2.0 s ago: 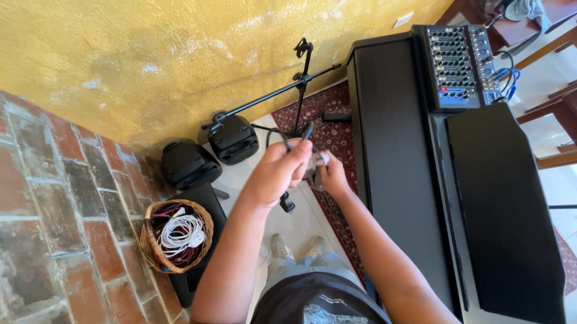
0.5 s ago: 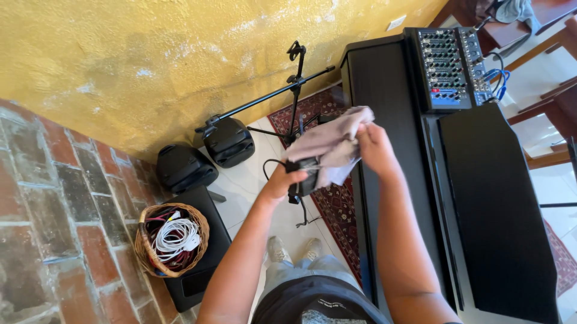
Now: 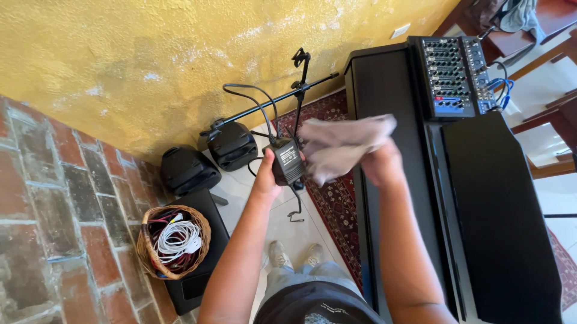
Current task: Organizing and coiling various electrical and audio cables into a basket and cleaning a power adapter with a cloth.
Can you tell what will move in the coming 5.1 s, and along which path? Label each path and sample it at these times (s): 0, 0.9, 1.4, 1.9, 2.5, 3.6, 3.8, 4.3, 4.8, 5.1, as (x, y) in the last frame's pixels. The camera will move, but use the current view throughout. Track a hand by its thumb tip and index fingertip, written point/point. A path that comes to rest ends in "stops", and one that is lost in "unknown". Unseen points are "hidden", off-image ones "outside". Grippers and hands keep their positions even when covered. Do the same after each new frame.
black power adapter with cable: (287, 161) (291, 146) (319, 130) (299, 144) (294, 140) (288, 134) (282, 133) (241, 132) (278, 161) (301, 168)
pale pinkish-grey cloth: (343, 144) (302, 185) (316, 173) (314, 183) (316, 177) (302, 167) (302, 173) (310, 185) (335, 177) (330, 166)
left hand: (265, 151)/(294, 146) (266, 137)/(288, 133) (261, 138)/(260, 162) (276, 129)/(284, 132) (299, 146)/(299, 135) (290, 137)/(286, 125) (285, 136)/(281, 124) (219, 136)/(253, 115) (260, 143)/(299, 154) (300, 159)/(311, 164)
right hand: (376, 140)/(359, 130) (293, 170)/(306, 139) (318, 147)/(326, 131) (310, 159)/(308, 151) (322, 148)/(310, 138) (292, 172)/(289, 157) (295, 171)/(288, 158) (309, 187)/(302, 173) (332, 155)/(327, 158) (326, 150)/(320, 147)

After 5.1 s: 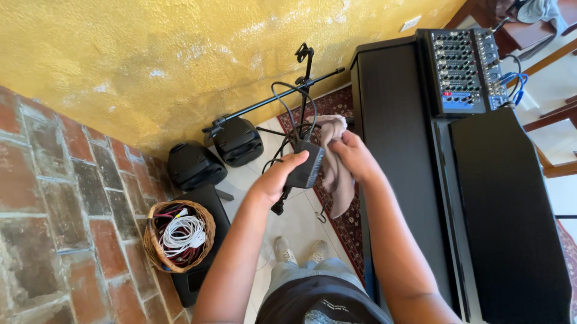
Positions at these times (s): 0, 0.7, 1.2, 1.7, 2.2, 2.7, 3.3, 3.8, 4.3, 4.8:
black power adapter with cable: (305, 164) (287, 145) (258, 135) (267, 146) (279, 163) (294, 152) (305, 154) (310, 151) (304, 166) (311, 174)
pale pinkish-grey cloth: (334, 162) (311, 175) (308, 196) (316, 193) (328, 161) (316, 156) (325, 149) (331, 151) (320, 153) (333, 181)
left hand: (303, 154)/(314, 159) (299, 147)/(295, 140) (238, 126)/(267, 122) (258, 129)/(272, 129) (269, 142)/(295, 145) (284, 138)/(289, 129) (284, 139)/(287, 154) (173, 118)/(183, 92) (286, 130)/(283, 127) (305, 195)/(307, 151)
right hand: (330, 145)/(325, 142) (304, 166)/(301, 160) (310, 203)/(301, 199) (318, 198)/(304, 186) (332, 151)/(321, 138) (290, 168)/(302, 136) (300, 163)/(309, 143) (311, 162)/(323, 148) (303, 180)/(306, 147) (315, 180)/(306, 159)

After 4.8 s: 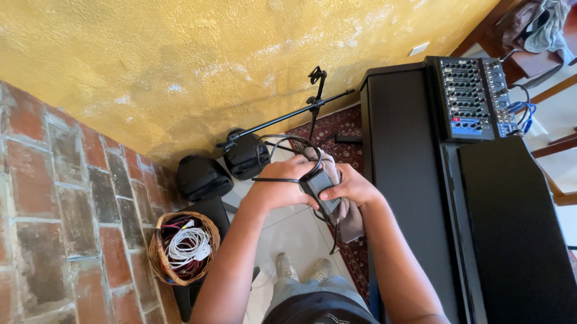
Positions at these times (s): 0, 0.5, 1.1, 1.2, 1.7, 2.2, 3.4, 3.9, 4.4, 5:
black power adapter with cable: (320, 190) (312, 168) (314, 204) (308, 200) (269, 147) (278, 145) (300, 181) (312, 168) (312, 191) (271, 142)
pale pinkish-grey cloth: (341, 198) (340, 163) (329, 172) (337, 162) (350, 174) (355, 229) (376, 136) (353, 146) (345, 141) (316, 179)
left hand: (314, 211)/(317, 168) (318, 176)/(301, 156) (305, 206)/(315, 206) (298, 202)/(314, 201) (263, 162)/(286, 137) (281, 161)/(284, 120) (298, 197)/(316, 187) (324, 186)/(325, 183) (294, 209)/(340, 184) (294, 167)/(292, 152)
right hand: (323, 196)/(315, 175) (330, 183)/(328, 158) (331, 200)/(319, 182) (333, 172)/(330, 164) (348, 169)/(345, 163) (379, 233)/(373, 231) (372, 135)/(371, 122) (349, 136)/(351, 126) (342, 145)/(342, 135) (309, 178)/(309, 178)

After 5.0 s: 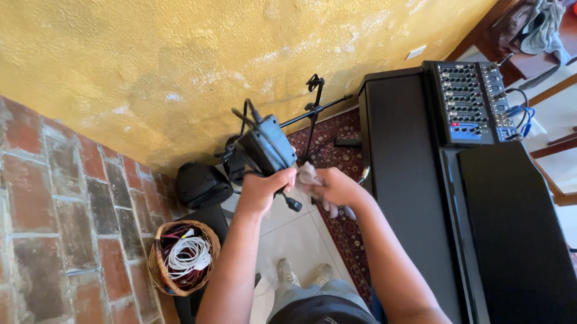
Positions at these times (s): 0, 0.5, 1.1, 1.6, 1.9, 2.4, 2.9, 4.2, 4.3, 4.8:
black power adapter with cable: (268, 148) (288, 153) (307, 181) (309, 198) (285, 195) (255, 187) (237, 197) (237, 216) (232, 217) (233, 219)
pale pinkish-grey cloth: (314, 184) (319, 189) (346, 157) (328, 152) (337, 131) (290, 159) (251, 164) (230, 183) (227, 184) (235, 191)
left hand: (291, 173)/(289, 158) (306, 175)/(290, 147) (310, 203)/(312, 190) (290, 216)/(314, 209) (276, 212)/(293, 206) (238, 207)/(272, 170) (218, 227)/(255, 172) (217, 240)/(251, 201) (216, 241)/(244, 204) (228, 243)/(234, 211)
right hand: (307, 183)/(307, 183) (323, 201)/(318, 185) (358, 162)/(349, 147) (337, 144)/(331, 136) (352, 122)/(353, 109) (294, 155)/(283, 154) (284, 137)/(242, 158) (253, 193)/(236, 194) (251, 198)/(228, 197) (249, 207)/(231, 202)

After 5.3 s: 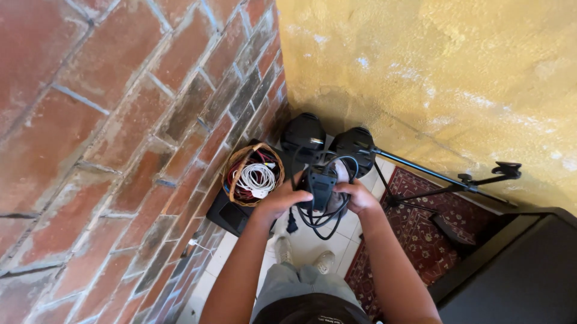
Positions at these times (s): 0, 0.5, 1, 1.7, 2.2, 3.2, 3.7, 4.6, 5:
black power adapter with cable: (319, 187) (288, 194) (274, 194) (275, 199) (265, 198) (249, 172) stops
pale pinkish-grey cloth: (338, 173) (309, 186) (290, 181) (291, 192) (277, 192) (297, 167) (291, 183) (292, 178) (295, 161)
left hand: (309, 198)/(317, 176) (292, 204)/(289, 185) (269, 178)/(276, 174) (275, 193)/(267, 180) (261, 192)/(247, 185) (245, 170)/(227, 174) (248, 169)/(232, 166) (264, 185)/(241, 179) (267, 188)/(263, 182)
right hand: (336, 188)/(328, 176) (307, 192)/(303, 186) (287, 186)/(286, 180) (284, 179)/(284, 180) (283, 176)/(274, 180) (307, 146)/(306, 148) (290, 173)/(294, 175) (291, 169)/(293, 171) (302, 154)/(298, 152)

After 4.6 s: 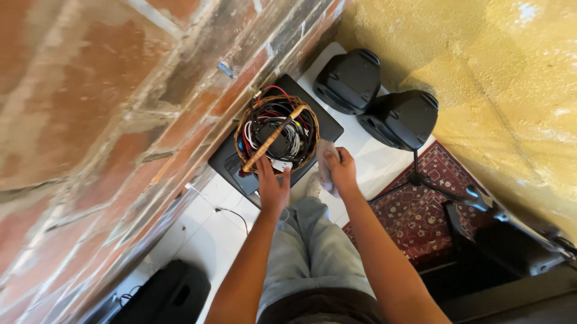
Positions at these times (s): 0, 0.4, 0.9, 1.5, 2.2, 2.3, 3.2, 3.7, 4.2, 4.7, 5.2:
pale pinkish-grey cloth: (325, 164) (344, 163) (359, 242) outside outside outside outside outside outside outside outside
left hand: (288, 167)/(260, 150) (295, 185)/(292, 174) (327, 275)/(336, 245) outside outside outside outside outside outside outside outside
right hand: (328, 153)/(328, 153) (359, 159)/(352, 150) (362, 257)/(363, 247) outside outside outside outside outside outside outside outside

